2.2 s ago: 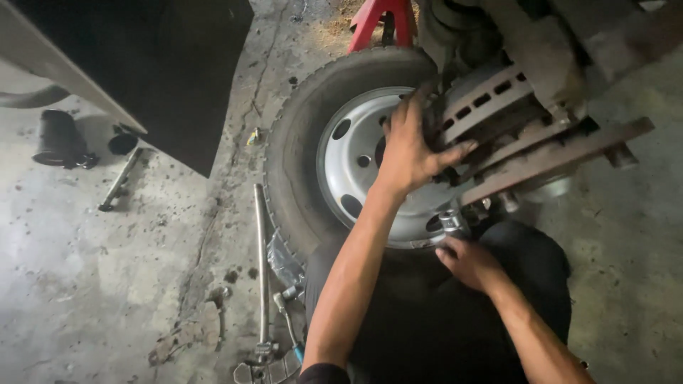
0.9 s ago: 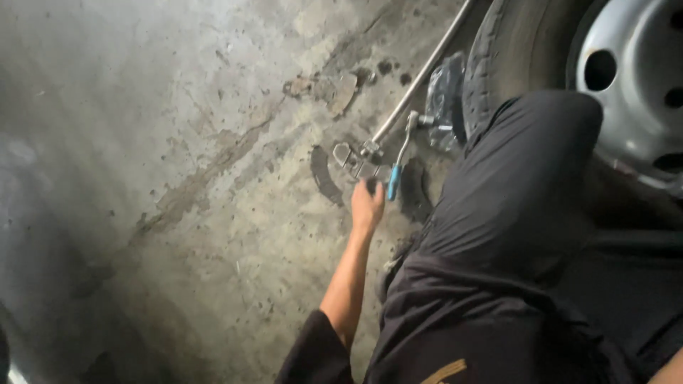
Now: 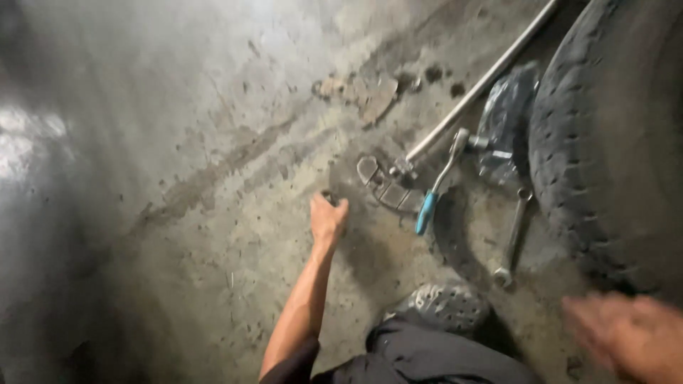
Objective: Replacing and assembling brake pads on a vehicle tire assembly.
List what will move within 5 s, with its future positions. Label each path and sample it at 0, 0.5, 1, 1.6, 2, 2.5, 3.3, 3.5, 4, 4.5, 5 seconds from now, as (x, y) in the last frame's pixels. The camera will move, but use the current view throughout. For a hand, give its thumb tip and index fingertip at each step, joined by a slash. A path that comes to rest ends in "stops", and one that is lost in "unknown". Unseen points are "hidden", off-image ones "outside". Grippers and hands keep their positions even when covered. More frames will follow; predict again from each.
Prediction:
black slotted brake shim: (329, 198) (354, 176) (398, 211) (398, 211) (390, 203) (429, 196) (447, 195) (444, 195) (453, 199) (460, 199) (457, 204)
copper-stained metal brake shim: (337, 89) (337, 89) (354, 99) (348, 149) (337, 191) (424, 188) hidden hidden hidden hidden (542, 216)
left hand: (342, 200)/(323, 195) (347, 189)/(348, 183) (369, 124)/(367, 102) (348, 141)/(338, 131) (324, 191)/(328, 183) (381, 175)/(413, 176) (435, 191)/(451, 189) (421, 185)/(449, 185) (414, 183)/(446, 170) (427, 190)/(467, 196) (454, 196)/(471, 197)
right hand: (610, 324)/(610, 302) (403, 289)/(404, 276) (414, 298)/(417, 291) (429, 273)/(430, 266) (410, 212)/(401, 194) (445, 217)/(447, 208) (452, 231)/(480, 211) (453, 237)/(476, 225) (470, 239)/(474, 233) (468, 243)/(478, 238) (488, 248)/(502, 246)

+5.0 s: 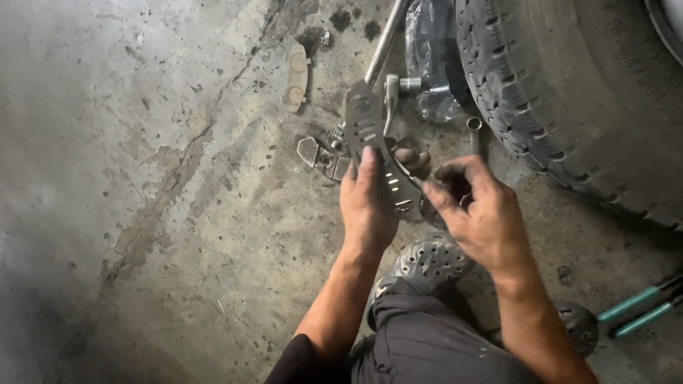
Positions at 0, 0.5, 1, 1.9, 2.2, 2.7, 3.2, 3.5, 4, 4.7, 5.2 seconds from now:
black slotted brake shim: (379, 158) (367, 156) (453, 196) (476, 207) (476, 208) (485, 202) (495, 200) (497, 201) (494, 205) (504, 201) (432, 182)
copper-stained metal brake shim: (407, 171) hidden hidden hidden (475, 170) (486, 164) hidden hidden hidden hidden hidden
left hand: (370, 152)/(392, 144) (331, 162)/(378, 146) (397, 171)/(460, 182) (430, 181)/(477, 195) (431, 180)/(481, 196) (443, 184)/(489, 208) (452, 183)/(501, 206) (456, 184)/(503, 209) (453, 188)/(503, 212) (495, 226)/(511, 229) (436, 170)/(459, 159)
right hand: (429, 190)/(444, 180) (427, 207)/(427, 214) (488, 169)/(492, 166) (523, 181)/(538, 176) (529, 174)/(542, 168) (538, 172)/(550, 175) (553, 159)/(560, 162) (541, 162)/(561, 150) (523, 174)/(544, 155) (567, 189)/(530, 157) (472, 225)/(456, 220)

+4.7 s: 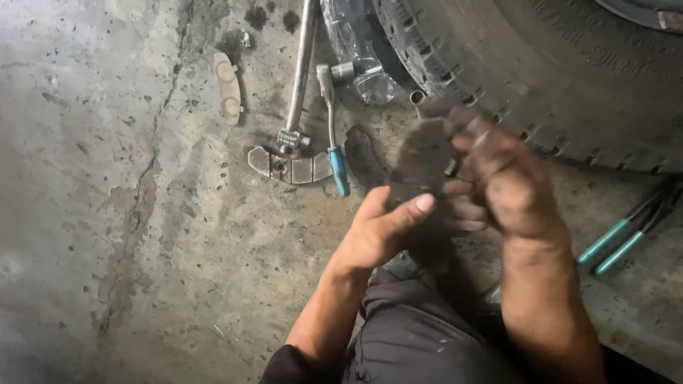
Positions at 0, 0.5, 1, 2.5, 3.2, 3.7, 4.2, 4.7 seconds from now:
black slotted brake shim: (422, 176) (363, 168) (370, 164) hidden (436, 216) (440, 216) (505, 148) (516, 138)
new dark gray brake pad: (357, 37) (357, 37) (357, 37) outside (312, 21) (411, 112) (351, 142) (450, 166)
clear plastic bag: (355, 49) (355, 49) (355, 49) outside (337, 31) (401, 144) (403, 106) (403, 106)
left hand: (427, 200)/(447, 196) (356, 158)/(384, 137) (362, 161)/(378, 137) (351, 70)/(353, 44) (282, 2)/(282, 9) (387, 101)/(372, 84) (286, 85)/(248, 77) (380, 125)/(397, 129)
right hand: (472, 151)/(433, 125) (417, 199)/(403, 196) (407, 195)/(394, 171) (457, 245)/(450, 240) (475, 233)/(470, 211) (480, 242)/(472, 225) (501, 207)/(491, 190) (535, 192)/(526, 185)

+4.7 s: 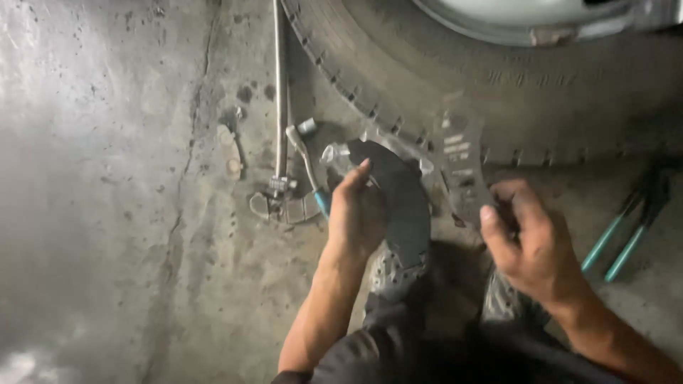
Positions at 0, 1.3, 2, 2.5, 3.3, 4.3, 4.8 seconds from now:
copper-stained metal brake shim: hidden (423, 194) (421, 189) (412, 191) (418, 192) (448, 184) (449, 214)
new dark gray brake pad: (399, 199) (420, 198) (415, 191) (409, 193) (414, 196) (429, 186) (421, 198)
left hand: (359, 173)/(373, 173) (391, 181)/(410, 152) (364, 187)/(394, 175) (404, 187)/(396, 154) (369, 181)/(387, 183) (413, 176)/(417, 150) (443, 197)/(428, 155)
right hand: (489, 208)/(484, 203) (453, 237)/(466, 207) (426, 251)/(461, 193) (419, 263)/(454, 206) (456, 228)/(456, 216) (481, 224)/(453, 213) (472, 216)/(476, 182)

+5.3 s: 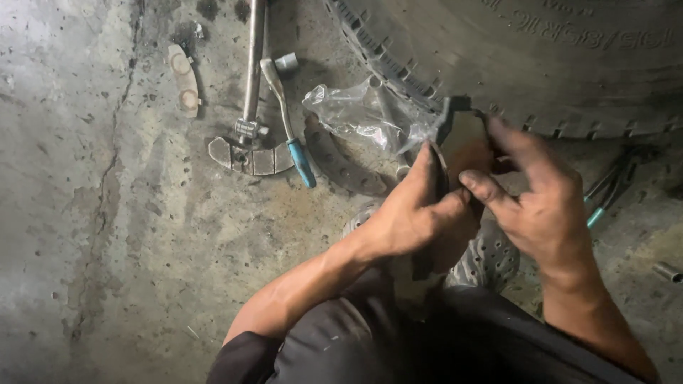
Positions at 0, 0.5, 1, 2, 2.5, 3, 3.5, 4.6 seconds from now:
copper-stained metal brake shim: (463, 176) (453, 212) (449, 204) (443, 190) (455, 174) (457, 170) (447, 152) (419, 165)
new dark gray brake pad: (452, 179) (449, 212) (445, 203) (439, 193) (444, 177) (438, 165) (439, 152) (425, 163)
left hand: (465, 198)/(458, 131) (444, 209)/(474, 166) (432, 192)/(463, 157) (404, 156)/(436, 147) (427, 158)/(446, 128) (447, 163)/(447, 125) (460, 161)/(435, 115) (437, 168)/(450, 127)
right hand: (465, 183)/(486, 130) (536, 193)/(517, 168) (514, 224)/(499, 160) (503, 200)/(475, 148) (490, 217)/(476, 140) (463, 218)/(464, 127) (433, 228)/(480, 125) (453, 232)/(437, 203)

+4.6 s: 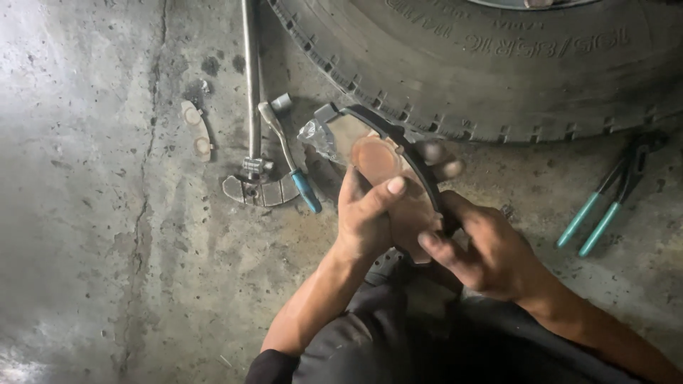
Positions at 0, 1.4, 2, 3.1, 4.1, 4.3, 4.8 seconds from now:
copper-stained metal brake shim: (393, 181) hidden (533, 139) hidden hidden hidden hidden
new dark gray brake pad: (397, 179) (428, 163) (517, 136) hidden outside hidden hidden
left hand: (397, 183)/(414, 145) (388, 163)/(409, 150) (480, 195)/(470, 144) unknown
right hand: (430, 240)/(423, 214) (458, 226)/(419, 208) (520, 169)/(505, 135) (441, 5)/outside outside outside outside

